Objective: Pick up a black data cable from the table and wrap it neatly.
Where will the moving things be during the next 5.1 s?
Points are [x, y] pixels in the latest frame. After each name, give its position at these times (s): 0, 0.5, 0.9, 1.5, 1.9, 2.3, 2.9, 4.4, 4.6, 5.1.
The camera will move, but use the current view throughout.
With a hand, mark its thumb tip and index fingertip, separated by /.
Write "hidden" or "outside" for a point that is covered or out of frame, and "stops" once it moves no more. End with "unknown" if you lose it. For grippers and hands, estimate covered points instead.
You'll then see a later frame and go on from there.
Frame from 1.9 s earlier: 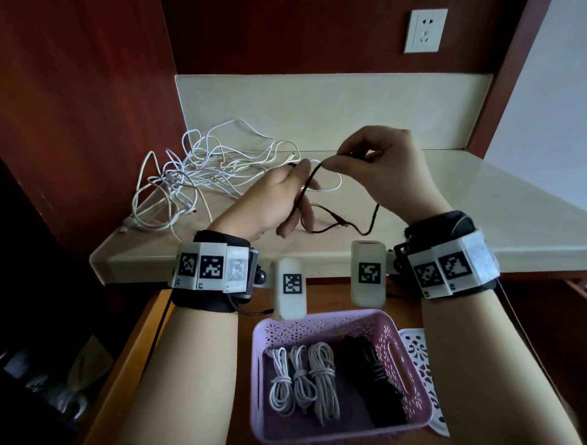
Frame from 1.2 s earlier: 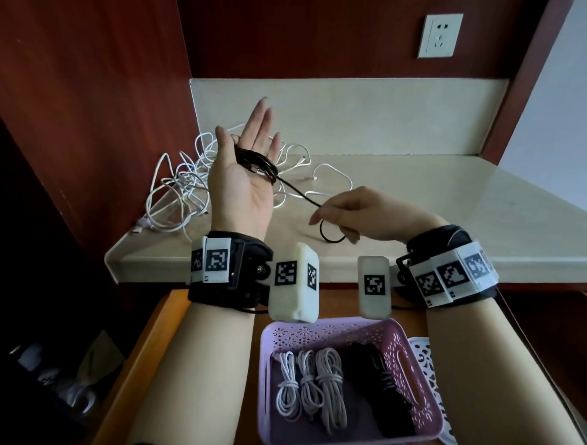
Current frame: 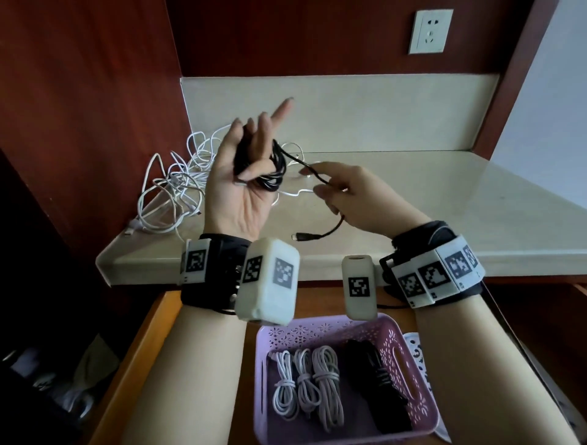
black data cable: [270, 170] [298, 207] [304, 217] [310, 207] [314, 203] [324, 210] [343, 209] [329, 212] [333, 225] [311, 170]
left hand: [251, 122]/[274, 104] [318, 188]/[311, 216] [324, 189]/[306, 223] [329, 232]/[340, 226] [330, 231]/[318, 238] [329, 228]/[318, 237] [346, 220]/[330, 217] [313, 220]/[311, 221] [318, 231]/[326, 236] [303, 181]/[295, 167]
right hand: [318, 184]/[301, 172] [321, 212]/[296, 164] [317, 215]/[316, 208] [324, 198]/[319, 193] [330, 193]/[326, 191] [311, 168]/[337, 213] [329, 166]/[361, 198] [322, 196]/[316, 181] [331, 199]/[331, 191] [321, 185]/[318, 195]

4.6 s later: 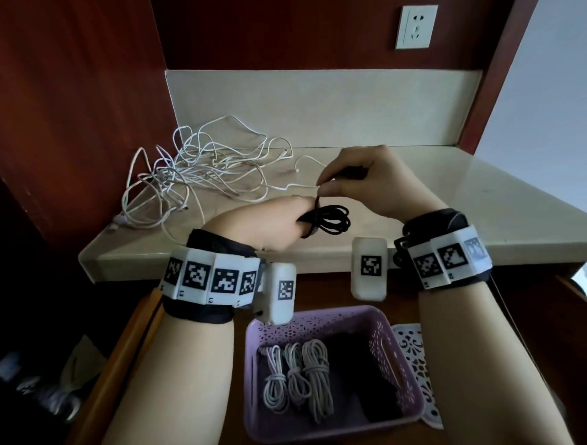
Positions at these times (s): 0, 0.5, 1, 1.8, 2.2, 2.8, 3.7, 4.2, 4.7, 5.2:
black data cable: [321, 217] [299, 162] [310, 161] [310, 157] [303, 161] [309, 165] [319, 209] [304, 157] [277, 144] [300, 141]
left hand: [306, 224]/[314, 228] [291, 173]/[283, 159] [305, 171]/[302, 159] [321, 173]/[311, 170] [305, 172]/[290, 171] [291, 176]/[292, 189] [311, 220]/[309, 210] [323, 174]/[304, 178] [281, 144]/[294, 163] [292, 145]/[312, 139]
right hand: [318, 191]/[319, 183] [309, 178]/[306, 188] [295, 170]/[303, 190] [310, 158]/[325, 192] [322, 179]/[314, 194] [318, 183]/[330, 193] [312, 190]/[316, 185] [316, 170]/[313, 180] [311, 153]/[307, 157] [318, 135]/[321, 130]

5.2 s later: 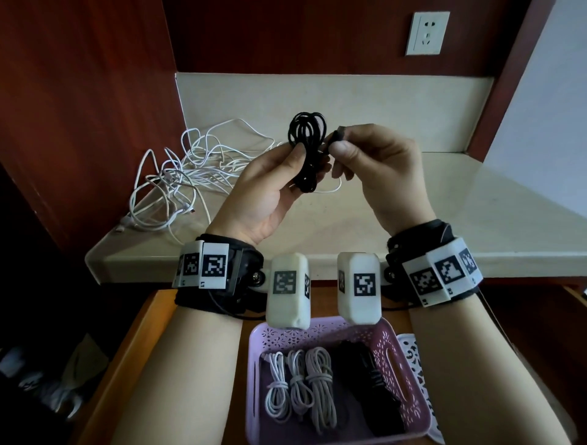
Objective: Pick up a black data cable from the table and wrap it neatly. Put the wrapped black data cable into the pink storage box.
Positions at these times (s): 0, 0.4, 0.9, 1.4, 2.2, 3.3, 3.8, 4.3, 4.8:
black data cable: [309, 149] [311, 148] [306, 146] [307, 161] [317, 179] [287, 276] [324, 360] [337, 378] [346, 384]
left hand: [301, 152]/[321, 146] [303, 154]/[310, 141] [300, 155]/[303, 137] [309, 173]/[305, 144] [313, 180]/[312, 157] [273, 257]/[270, 256] [312, 341]/[302, 353] [313, 362]/[316, 362] [319, 363]/[322, 365]
right hand: [328, 143]/[331, 138] [324, 145]/[324, 151] [314, 156]/[320, 158] [313, 167]/[314, 174] [324, 167]/[316, 160] [282, 281]/[280, 275] [323, 364]/[324, 365] [330, 370]/[346, 372] [329, 366]/[352, 358]

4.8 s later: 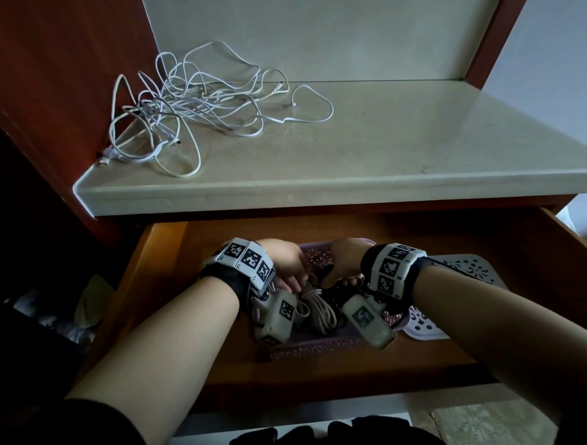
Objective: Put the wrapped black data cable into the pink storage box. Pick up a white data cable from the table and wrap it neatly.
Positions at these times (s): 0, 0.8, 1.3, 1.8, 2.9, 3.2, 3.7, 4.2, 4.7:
black data cable: [338, 298] [331, 285] stops
white data cable: [292, 119] [292, 119] [292, 119] [288, 12] [323, 71] [301, 74] [250, 91] [243, 108] [318, 56]
left hand: [313, 279]/[316, 281] [262, 175]/[257, 185] [252, 127]/[262, 102] [237, 5]/[240, 2] [306, 76]/[314, 88] [263, 43]/[279, 55] [160, 54]/[169, 34] [169, 45]/[175, 40] [301, 69]/[313, 88]
right hand: [322, 285]/[343, 277] [269, 134]/[279, 145] [312, 109]/[313, 84] [346, 49]/[339, 58] [327, 93]/[333, 102] [327, 110]/[319, 110] [292, 130]/[305, 146] [300, 129]/[294, 137] [353, 29]/[369, 42]

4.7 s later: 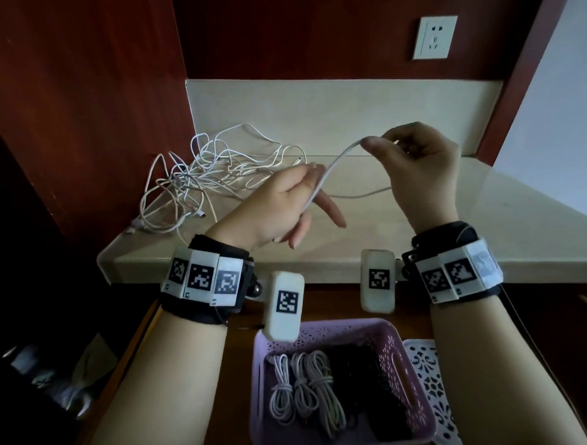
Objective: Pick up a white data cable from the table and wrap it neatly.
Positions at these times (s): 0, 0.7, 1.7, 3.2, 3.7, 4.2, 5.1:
white data cable: [330, 167] [278, 162] [310, 179] [230, 176] [284, 192] [317, 184] [324, 182]
left hand: [315, 166]/[327, 178] [281, 131]/[317, 144] [301, 165]/[301, 183] [198, 130]/[207, 110] [293, 169]/[292, 171] [323, 181]/[336, 208] [323, 190]/[318, 224]
right hand: [363, 136]/[379, 147] [312, 163]/[300, 186] [322, 162]/[354, 174] [300, 206]/[297, 205] [310, 187]/[315, 189] [345, 157]/[351, 157] [377, 157]/[385, 163]

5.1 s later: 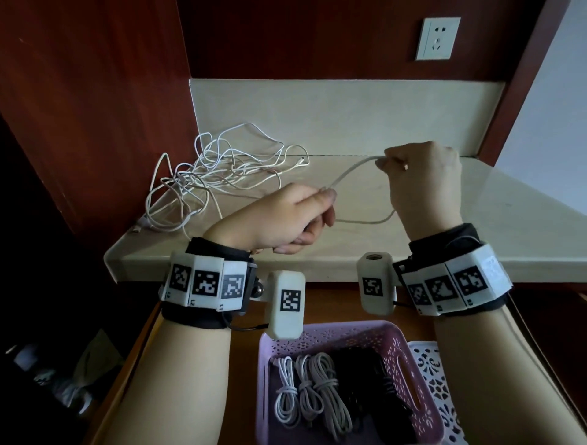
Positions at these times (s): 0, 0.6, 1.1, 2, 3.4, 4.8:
white data cable: [338, 181] [336, 177] [280, 167] [288, 197] [289, 151] [319, 213]
left hand: [331, 189]/[326, 223] [326, 182]/[323, 217] [256, 153]/[257, 160] [232, 143]/[242, 141] [246, 163]/[237, 170] [323, 202]/[304, 232]
right hand: [383, 157]/[390, 163] [372, 153]/[357, 157] [359, 170]/[357, 153] [325, 189]/[316, 157] [368, 203]/[382, 213] [320, 189]/[302, 176]

